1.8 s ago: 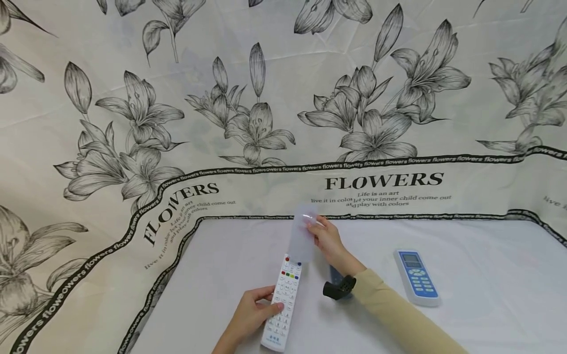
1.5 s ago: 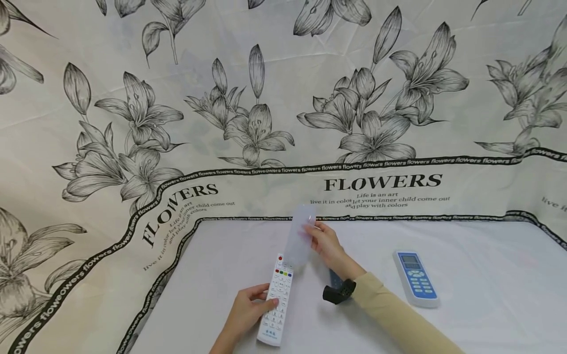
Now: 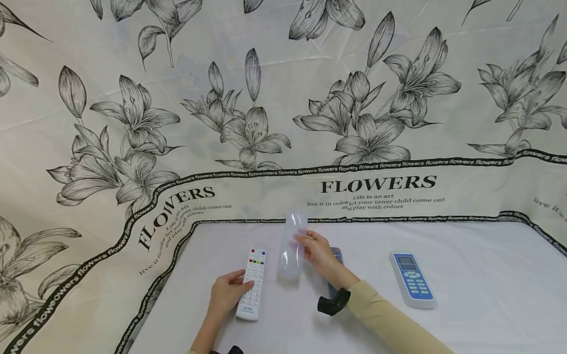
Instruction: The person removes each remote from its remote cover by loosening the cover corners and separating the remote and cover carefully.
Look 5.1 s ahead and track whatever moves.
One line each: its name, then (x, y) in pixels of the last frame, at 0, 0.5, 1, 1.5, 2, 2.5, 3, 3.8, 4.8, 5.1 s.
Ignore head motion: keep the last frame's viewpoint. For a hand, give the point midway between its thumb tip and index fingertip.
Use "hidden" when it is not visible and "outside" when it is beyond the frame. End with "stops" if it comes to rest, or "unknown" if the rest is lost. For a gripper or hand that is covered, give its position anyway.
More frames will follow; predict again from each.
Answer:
translucent remote cover: (291, 248) (290, 250) (289, 250) (289, 247) (291, 248) (289, 253) stops
left hand: (258, 275) (254, 276) (275, 265) (290, 272) (291, 273) (285, 271) (287, 271) (288, 268) (290, 279) (284, 271)
right hand: (306, 234) (304, 236) (303, 235) (303, 236) (304, 236) (306, 240) (308, 241) stops

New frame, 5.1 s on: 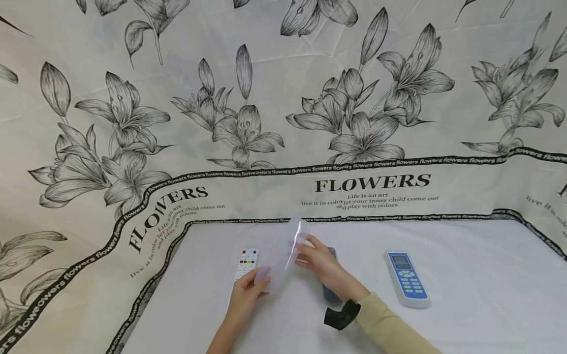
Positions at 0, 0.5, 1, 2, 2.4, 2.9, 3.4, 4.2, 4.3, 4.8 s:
translucent remote cover: (284, 259) (275, 269) (272, 275) (270, 281) stops
black remote in translucent cover: (330, 260) (330, 260) (330, 260) (330, 260) (330, 260) (330, 260) (330, 260) (330, 260) (330, 260) (343, 279)
left hand: (278, 272) (273, 277) (272, 286) (270, 290) (272, 292) (285, 283) (313, 282) (322, 269) (323, 266) (327, 261)
right hand: (306, 240) (299, 247) (295, 257) (293, 265) (292, 266) (299, 262) (329, 265) (358, 265) (356, 263) (345, 257)

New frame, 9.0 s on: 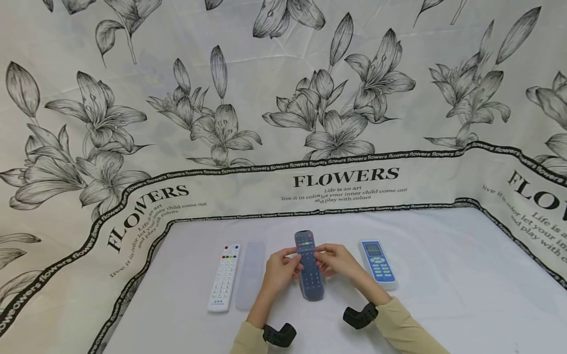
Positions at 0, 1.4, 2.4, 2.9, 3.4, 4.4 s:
black remote in translucent cover: (309, 265) (306, 247) (303, 253) (305, 258) (304, 267) (305, 273)
left hand: (308, 252) (305, 243) (303, 250) (307, 255) (306, 263) (306, 270)
right hand: (323, 251) (323, 245) (319, 253) (321, 255) (320, 264) (319, 272)

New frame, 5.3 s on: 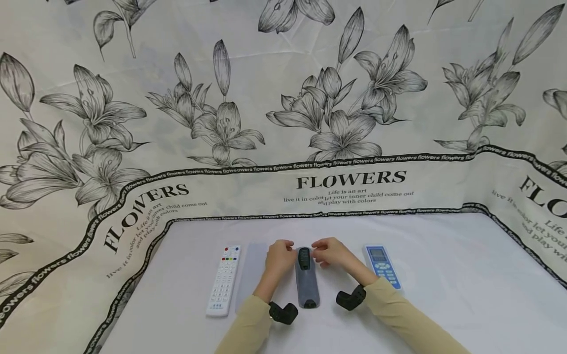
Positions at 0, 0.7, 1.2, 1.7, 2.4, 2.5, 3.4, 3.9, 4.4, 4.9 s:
black remote in translucent cover: (307, 277) (307, 277) (306, 275) (307, 274) (308, 272) (308, 269) (303, 261) (303, 263) stops
left hand: (303, 249) (307, 250) (307, 248) (305, 246) (305, 242) (306, 241) (301, 233) (301, 238) (305, 240) (307, 243)
right hand: (321, 250) (319, 250) (319, 247) (321, 245) (323, 244) (323, 241) (322, 233) (321, 231) (322, 234) (323, 237)

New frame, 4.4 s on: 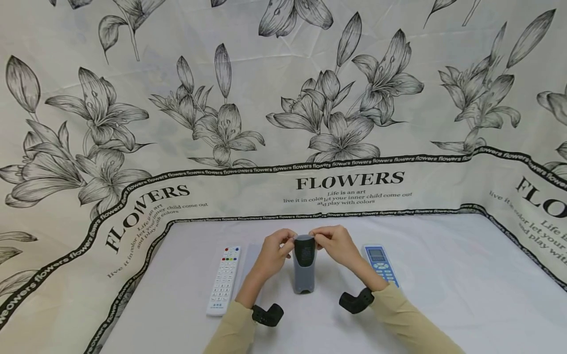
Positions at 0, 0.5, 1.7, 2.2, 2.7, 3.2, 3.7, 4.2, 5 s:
black remote in translucent cover: (304, 264) (305, 265) (303, 251) stops
left hand: (304, 240) (307, 243) (303, 235) (302, 239) (301, 242) (301, 245) (301, 247) (302, 249) (302, 254)
right hand: (321, 234) (322, 237) (323, 238) (325, 242) (324, 245) (322, 245) (323, 247) (324, 249) (323, 253)

